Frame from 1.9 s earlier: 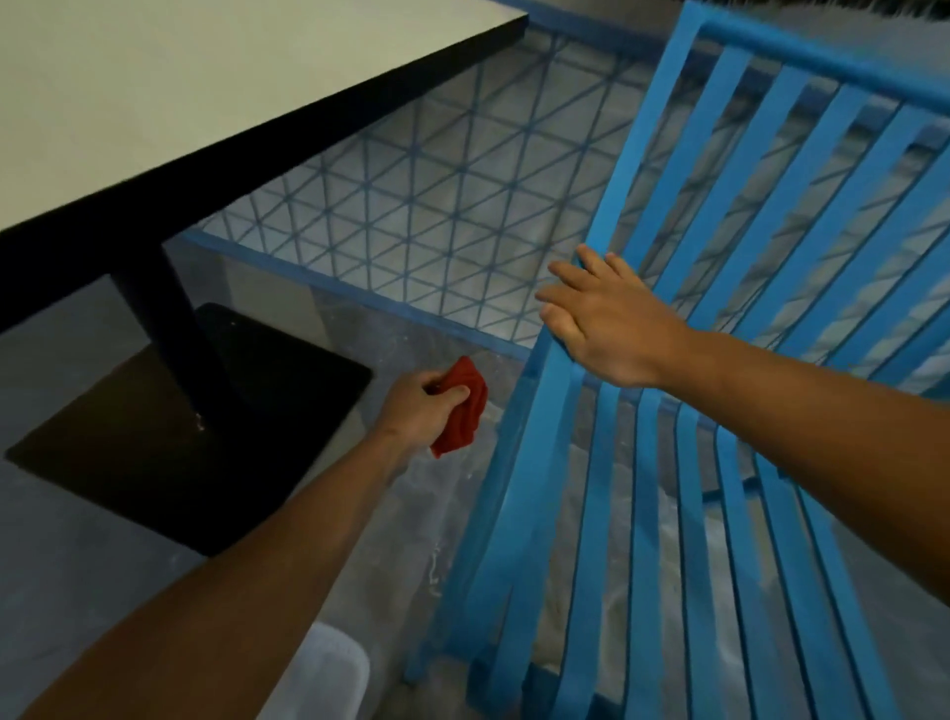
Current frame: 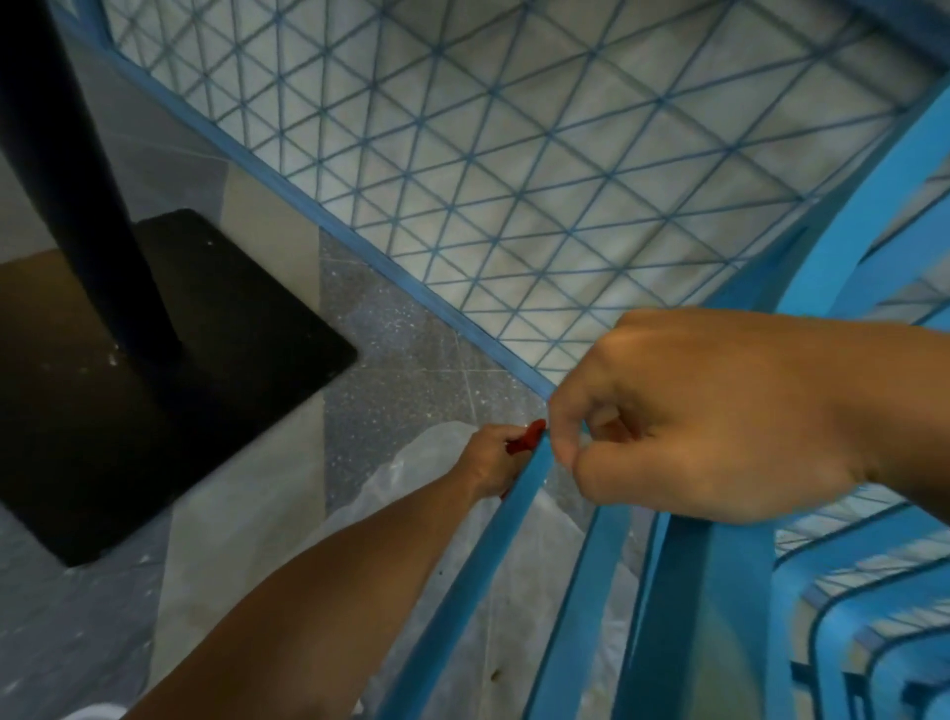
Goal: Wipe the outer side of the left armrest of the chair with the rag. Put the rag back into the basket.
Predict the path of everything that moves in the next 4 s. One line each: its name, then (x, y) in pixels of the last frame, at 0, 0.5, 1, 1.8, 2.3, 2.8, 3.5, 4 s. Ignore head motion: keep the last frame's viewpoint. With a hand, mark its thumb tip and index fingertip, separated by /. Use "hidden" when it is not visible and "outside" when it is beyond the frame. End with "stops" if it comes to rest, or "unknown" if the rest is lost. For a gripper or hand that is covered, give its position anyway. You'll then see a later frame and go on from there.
red rag: (525, 439) (522, 449) (517, 461) (413, 633) (432, 641) hidden outside outside
right hand: (568, 472)/(585, 465) (478, 450)/(508, 439) (485, 341)/(464, 326) (618, 596)/(577, 576) outside/(724, 533) unknown

